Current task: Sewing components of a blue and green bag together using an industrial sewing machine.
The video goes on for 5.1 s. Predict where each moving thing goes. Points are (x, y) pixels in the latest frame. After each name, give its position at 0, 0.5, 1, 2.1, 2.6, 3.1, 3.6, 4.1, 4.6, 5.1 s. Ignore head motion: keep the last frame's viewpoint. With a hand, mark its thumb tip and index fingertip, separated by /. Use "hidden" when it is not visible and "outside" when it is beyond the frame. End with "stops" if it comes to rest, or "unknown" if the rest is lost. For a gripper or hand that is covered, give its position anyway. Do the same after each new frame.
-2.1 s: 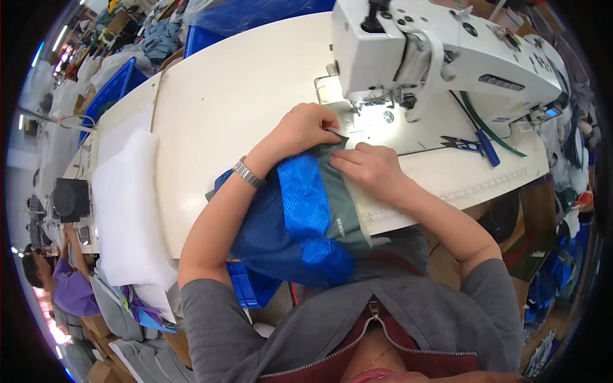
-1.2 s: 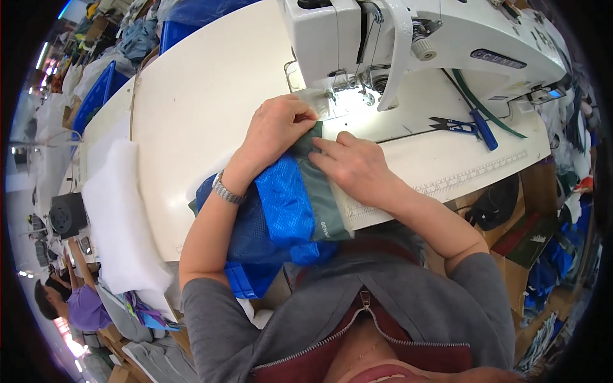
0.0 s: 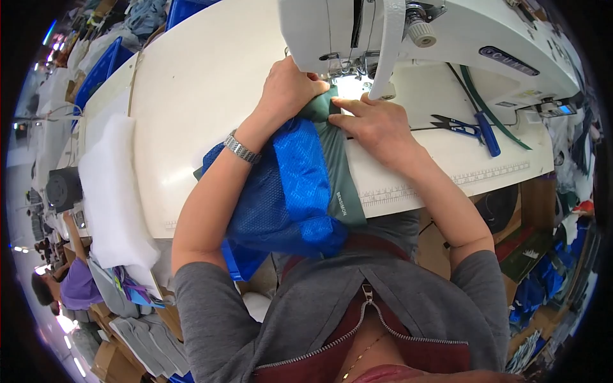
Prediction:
blue and green padded bag panel with mesh pockets: (292, 180) (294, 178) (296, 182) (291, 213) (289, 194) (291, 194) (292, 196) (297, 201) (279, 183) (289, 199)
left hand: (323, 86)/(316, 77) (323, 82)/(315, 70) (298, 95)/(295, 74) (282, 164)/(288, 166) (281, 177)/(288, 179) (280, 174)/(285, 176) (286, 180)/(297, 180) (310, 293)/(326, 224) (259, 234)/(273, 191) (258, 270)/(298, 240)
right hand: (348, 127)/(334, 119) (350, 121)/(336, 115) (371, 170)/(368, 157) (351, 284)/(335, 275) (351, 214)/(344, 192) (350, 250)/(353, 205) (342, 272)/(343, 257) (336, 297)/(353, 281) (365, 229)/(371, 221) (358, 221)/(349, 215)

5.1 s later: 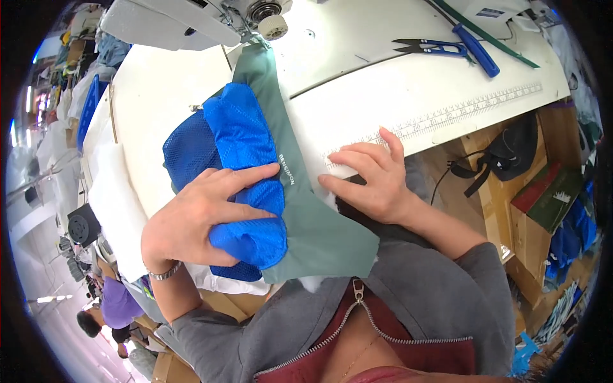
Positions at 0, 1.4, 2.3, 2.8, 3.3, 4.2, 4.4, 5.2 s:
blue and green padded bag panel with mesh pockets: (251, 177) (255, 177) (264, 184) stops
left hand: (233, 256)/(267, 218) (271, 249)/(294, 217) (276, 104)/(276, 88) (248, 75)/(236, 84) (252, 77)/(236, 84) (260, 73)/(229, 75) (264, 71)/(236, 70) (286, 127)/(281, 99)
right hand: (342, 184)/(328, 179) (344, 178)/(334, 171) (342, 181)/(338, 175) (339, 181)/(337, 177) (339, 179)/(341, 176) (335, 177)/(336, 175) (338, 178)/(338, 176) (341, 172)/(339, 170)

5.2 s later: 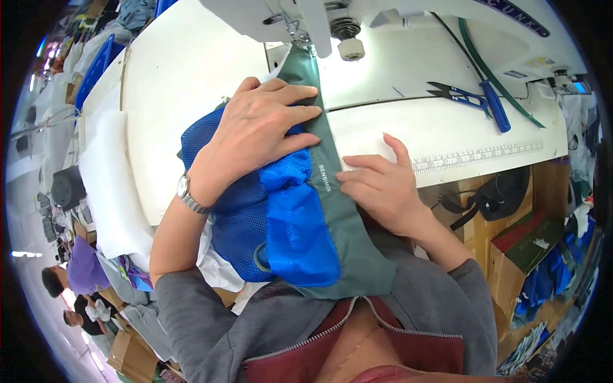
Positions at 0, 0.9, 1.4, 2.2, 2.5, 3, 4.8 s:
blue and green padded bag panel with mesh pockets: (276, 190) (289, 182) (290, 174) (279, 152) (275, 134) (260, 113) (253, 100)
left hand: (309, 137)/(310, 109) (321, 127)/(320, 104) (318, 127)/(321, 99) (318, 156)/(319, 120) (307, 133)/(313, 98) (290, 101)/(295, 75) (273, 163)/(280, 156)
right hand: (352, 191)/(351, 189) (365, 180)/(365, 176) (365, 172)/(364, 168) (360, 155)/(356, 150) (354, 131)/(352, 129) (343, 108)/(340, 107) (325, 155)/(323, 146)

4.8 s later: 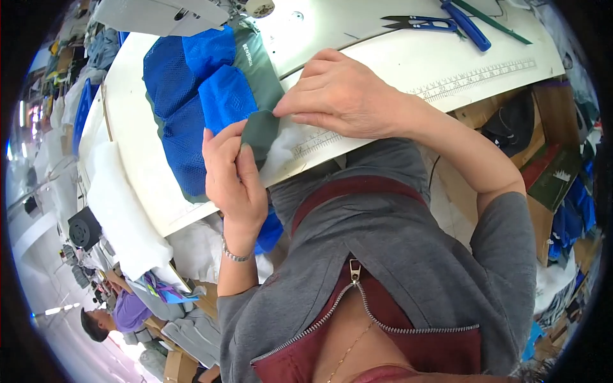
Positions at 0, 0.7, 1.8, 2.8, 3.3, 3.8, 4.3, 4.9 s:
blue and green padded bag panel with mesh pockets: (209, 91) (198, 93) (214, 103) (217, 95) (215, 98) (216, 100) (214, 100) (211, 98)
left hand: (244, 143)/(249, 134) (206, 162)/(208, 150) (304, 169)/(310, 158) (303, 165)/(309, 153) (310, 161)/(318, 146) (309, 164)/(318, 151) (329, 165)/(331, 150) (317, 163)/(315, 154)
right hand: (295, 121)/(292, 113) (290, 112)/(281, 98) (340, 162)/(335, 153) (328, 197)/(313, 180) (337, 202)/(326, 189) (356, 167)/(339, 155) (360, 157)/(350, 147) (342, 144)/(331, 137)

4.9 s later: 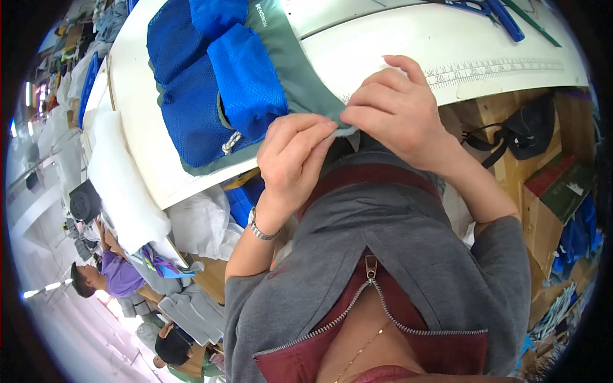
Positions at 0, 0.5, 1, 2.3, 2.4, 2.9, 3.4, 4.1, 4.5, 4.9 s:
blue and green padded bag panel with mesh pockets: (218, 59) (220, 54) (219, 54) (219, 58) (220, 58) (221, 56) (221, 58) (231, 64) (230, 62) (222, 50)
left hand: (332, 138)/(331, 128) (292, 117)/(276, 120) (282, 123)/(293, 110) (297, 128)/(298, 123) (297, 129)/(295, 128) (296, 128)/(298, 127) (308, 132)/(321, 112) (323, 133)/(333, 111) (321, 132)/(331, 107) (312, 112)/(320, 87)
right hand: (361, 120)/(350, 110) (356, 143)/(353, 140) (350, 142)/(353, 142) (358, 132)/(356, 129) (356, 132)/(356, 130) (352, 131)/(358, 130) (360, 128)/(359, 123) (377, 134)/(379, 129) (378, 128)/(377, 126) (369, 106)/(365, 103)

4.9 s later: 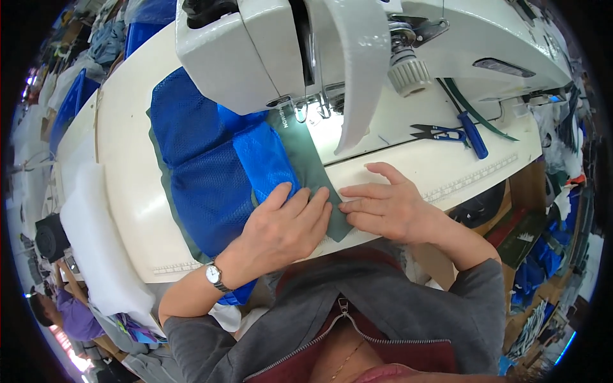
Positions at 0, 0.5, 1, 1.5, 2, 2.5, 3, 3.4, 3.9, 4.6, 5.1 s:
blue and green padded bag panel with mesh pockets: (233, 146) (222, 126) (205, 123) (188, 109) (196, 97) (197, 111) (208, 102) stops
left hand: (313, 223)/(323, 203) (306, 192)/(315, 178) (291, 169)/(305, 152) (279, 144)/(291, 129) (260, 161)/(280, 137) (266, 162)/(274, 149) (299, 164)/(301, 154) (292, 158)/(298, 147) (289, 156)/(294, 143) (301, 167)/(306, 156) (291, 171)/(302, 157)
right hand: (359, 220)/(357, 218) (354, 194)/(357, 191) (346, 169)/(345, 167) (338, 146)/(325, 149) (315, 148)/(314, 149) (290, 142)/(290, 138) (349, 132)/(338, 131) (335, 148)/(321, 151) (338, 157)/(322, 156) (340, 143)/(331, 145) (340, 132)/(321, 135)

